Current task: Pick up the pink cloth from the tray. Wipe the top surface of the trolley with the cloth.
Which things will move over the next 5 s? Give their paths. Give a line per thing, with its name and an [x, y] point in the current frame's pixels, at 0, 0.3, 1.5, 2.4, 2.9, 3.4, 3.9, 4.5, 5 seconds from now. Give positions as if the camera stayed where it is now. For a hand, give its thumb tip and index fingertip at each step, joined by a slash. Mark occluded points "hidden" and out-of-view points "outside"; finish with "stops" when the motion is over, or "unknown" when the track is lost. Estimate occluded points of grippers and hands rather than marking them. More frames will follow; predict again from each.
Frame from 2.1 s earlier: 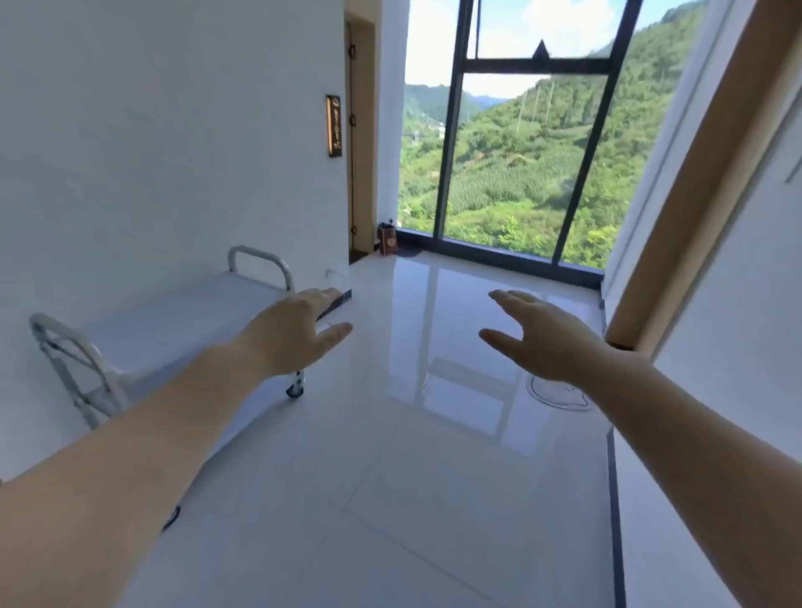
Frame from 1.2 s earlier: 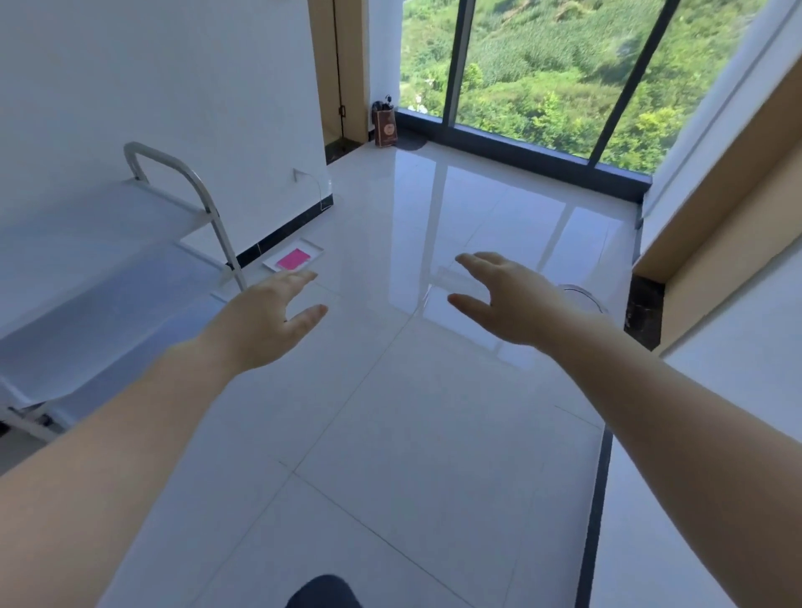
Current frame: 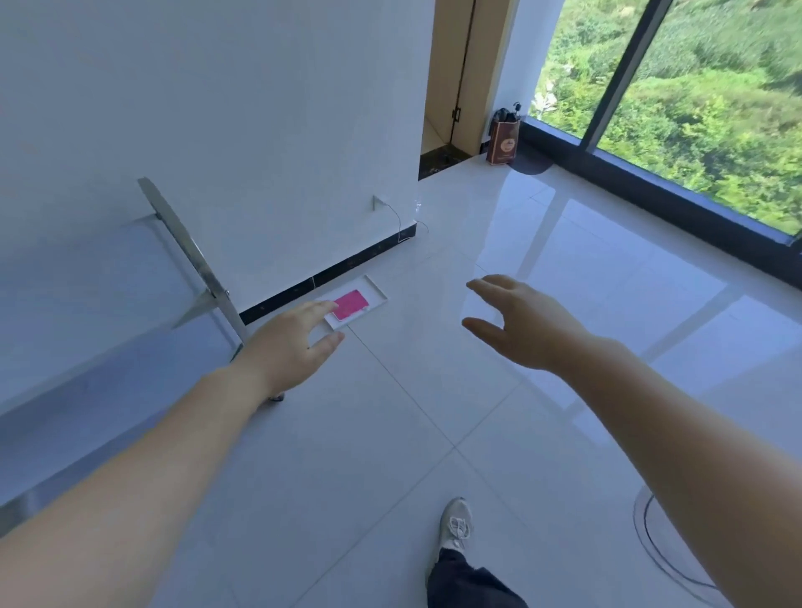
pink cloth: [350, 303] [350, 303] [350, 303] [350, 303] [350, 303] [347, 296] [312, 219] [254, 51] [206, 47]
left hand: [339, 330]/[336, 297] [371, 273]/[360, 253] [324, 165]/[314, 163] [333, 267]/[330, 265] [337, 302]/[333, 294] [331, 294]/[334, 295] [298, 221]/[299, 225] [226, 46]/[225, 53] [159, 48]/[158, 44]
right hand: [466, 316]/[469, 278] [471, 242]/[466, 218] [358, 134]/[352, 130] [358, 255]/[354, 253] [361, 296]/[358, 297] [359, 283]/[357, 286] [323, 210]/[325, 212] [264, 33]/[261, 41] [207, 7]/[212, 22]

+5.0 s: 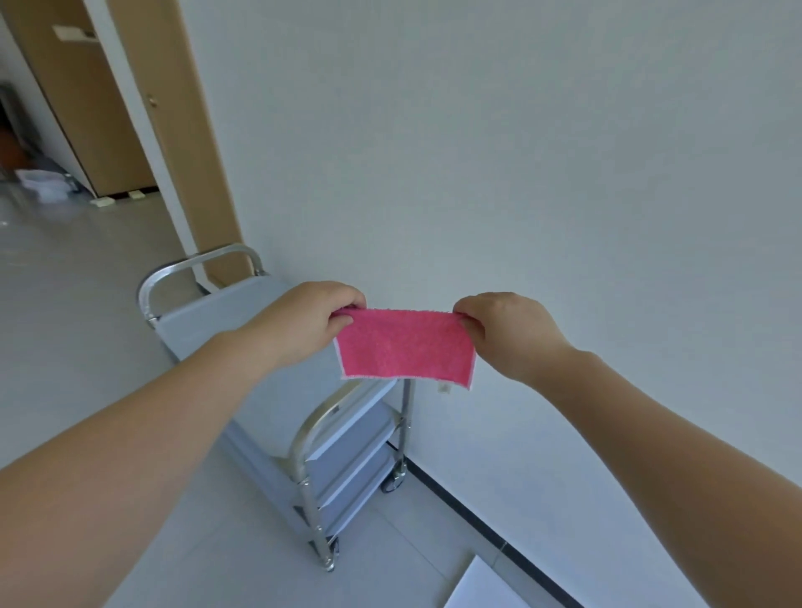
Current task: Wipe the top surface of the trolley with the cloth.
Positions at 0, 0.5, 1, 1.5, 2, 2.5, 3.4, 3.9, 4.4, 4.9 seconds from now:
pink cloth: [406, 345] [211, 362] [258, 335] [267, 345] [263, 400] [280, 412] [337, 385] [363, 369] [298, 391] [271, 403]
left hand: [352, 315]/[363, 310] [168, 337]/[178, 333] [224, 317]/[234, 318] [247, 325]/[259, 328] [255, 360]/[274, 356] [254, 376]/[272, 363] [254, 378]/[275, 373] [254, 378]/[274, 373] [253, 374]/[274, 372] [252, 370]/[273, 371]
right hand: [468, 312]/[464, 326] [263, 333]/[267, 347] [304, 330]/[301, 339] [299, 351]/[299, 356] [288, 406]/[299, 398] [264, 414]/[283, 401] [328, 382]/[348, 372] [358, 359]/[376, 352] [282, 391]/[301, 380] [256, 406]/[273, 389]

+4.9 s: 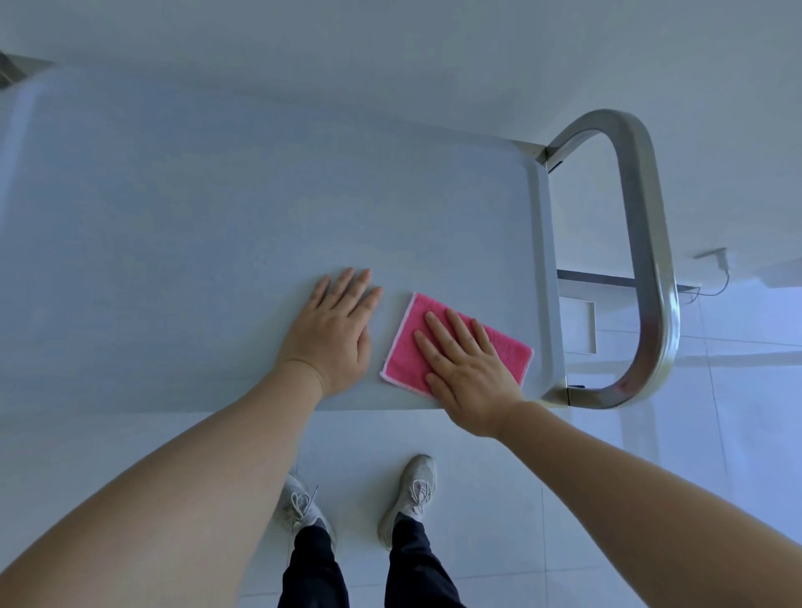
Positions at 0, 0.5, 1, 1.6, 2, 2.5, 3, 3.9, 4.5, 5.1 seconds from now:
pink cloth: [456, 352] [450, 336] [487, 214] [446, 197] [414, 317] [411, 346] [370, 335] [398, 169] [329, 292] [324, 357]
left hand: [365, 328]/[372, 297] [317, 314]/[321, 282] [320, 307]/[323, 276] [316, 309]/[322, 276] [318, 309]/[322, 275] [309, 309]/[314, 273] [226, 299]/[227, 270] [229, 298]/[232, 270] [218, 298]/[230, 267] [161, 307]/[178, 272]
right hand: [429, 373]/[420, 328] [425, 355]/[412, 313] [456, 214]/[458, 178] [417, 200]/[417, 164] [387, 338]/[374, 297] [384, 369]/[369, 326] [347, 361]/[323, 324] [365, 164]/[366, 128] [300, 315]/[284, 274] [297, 382]/[280, 338]

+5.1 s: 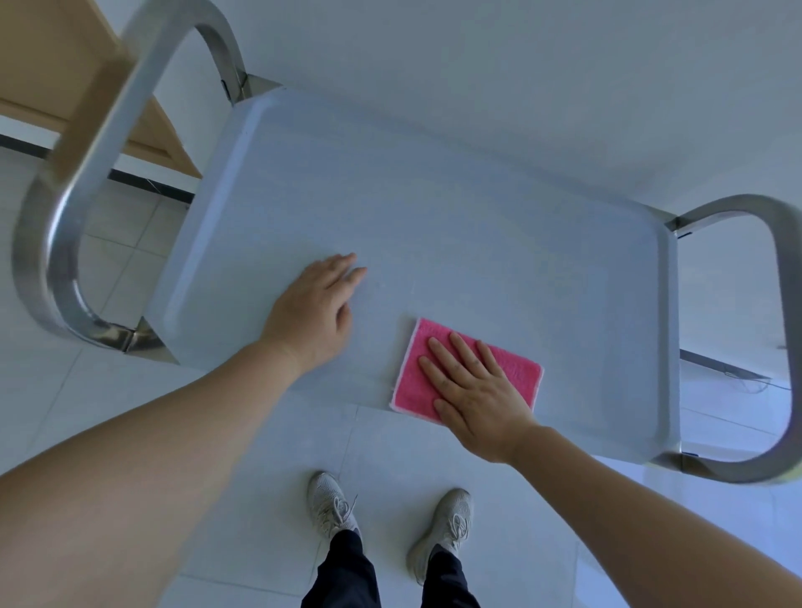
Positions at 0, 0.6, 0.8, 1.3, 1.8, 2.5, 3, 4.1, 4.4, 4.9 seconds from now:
pink cloth: [465, 379] [425, 333] [436, 276] [457, 185] [393, 248] [363, 355] [331, 292] [314, 296] [312, 327] [326, 224]
left hand: [339, 305]/[352, 277] [290, 295]/[299, 272] [289, 294]/[297, 272] [286, 293]/[296, 270] [284, 290]/[297, 265] [226, 312]/[236, 275] [217, 313]/[228, 274] [220, 318]/[231, 279] [217, 313]/[230, 273] [204, 347]/[224, 296]
right hand: [437, 397]/[425, 353] [398, 351]/[382, 311] [410, 290]/[396, 254] [427, 177]/[428, 145] [363, 260]/[356, 223] [330, 372]/[325, 325] [301, 310]/[288, 268] [280, 318]/[270, 276] [284, 349]/[267, 307] [294, 232]/[282, 193]

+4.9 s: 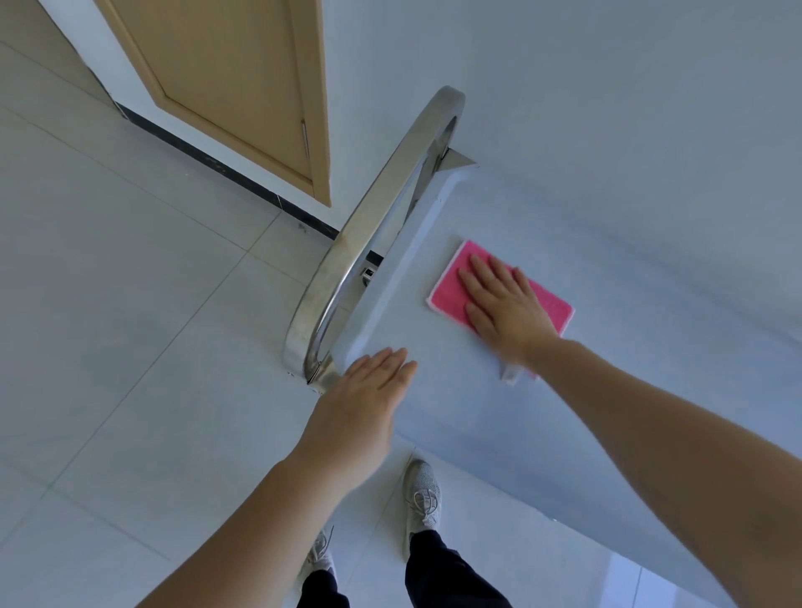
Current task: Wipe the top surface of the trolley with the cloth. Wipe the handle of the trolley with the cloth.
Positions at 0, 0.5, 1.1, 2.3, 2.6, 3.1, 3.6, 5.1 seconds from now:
pink cloth: [500, 303] [485, 217] [440, 260] [393, 408] [361, 386] [444, 421] [566, 479] outside
left hand: [383, 401]/[411, 357] [364, 405]/[391, 370] [336, 478]/[361, 442] [249, 579]/[284, 534] [288, 598]/[314, 548] outside/[371, 600] outside outside
right hand: [468, 304]/[463, 264] [454, 208]/[459, 174] [403, 261]/[400, 220] [378, 435]/[343, 402] [366, 420]/[307, 400] [446, 451]/[394, 427] [562, 508]/[515, 484] outside

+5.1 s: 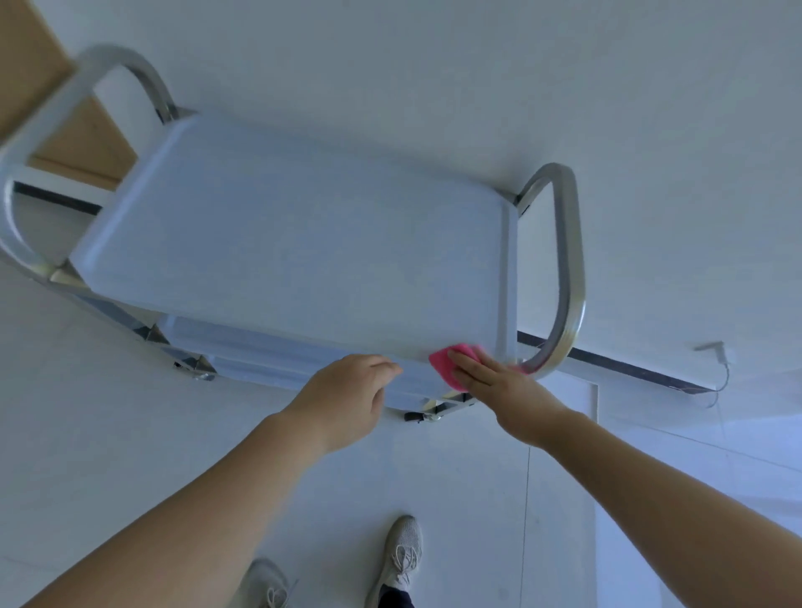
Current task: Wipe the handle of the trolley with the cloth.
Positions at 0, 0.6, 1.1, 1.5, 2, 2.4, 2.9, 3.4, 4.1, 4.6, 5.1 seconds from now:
pink cloth: [466, 367] [542, 364] [536, 365] [565, 318] [560, 276] [552, 217] [536, 169] [519, 155] [66, 147] outside outside
left hand: [378, 382]/[400, 359] [532, 318]/[536, 330] [536, 319]/[540, 333] [550, 278]/[561, 277] [485, 264]/[504, 264] [471, 225]/[489, 225] [446, 204]/[462, 202] [394, 160]/[407, 155] [20, 78]/[41, 91] outside outside
right hand: [503, 390]/[449, 359] [554, 394]/[549, 283] [602, 368]/[579, 361] [574, 325]/[609, 312] [559, 282]/[576, 284] [558, 222]/[569, 226] [521, 187]/[535, 185] [536, 157]/[528, 163] [98, 142]/[61, 102] [51, 50]/[42, 53] outside

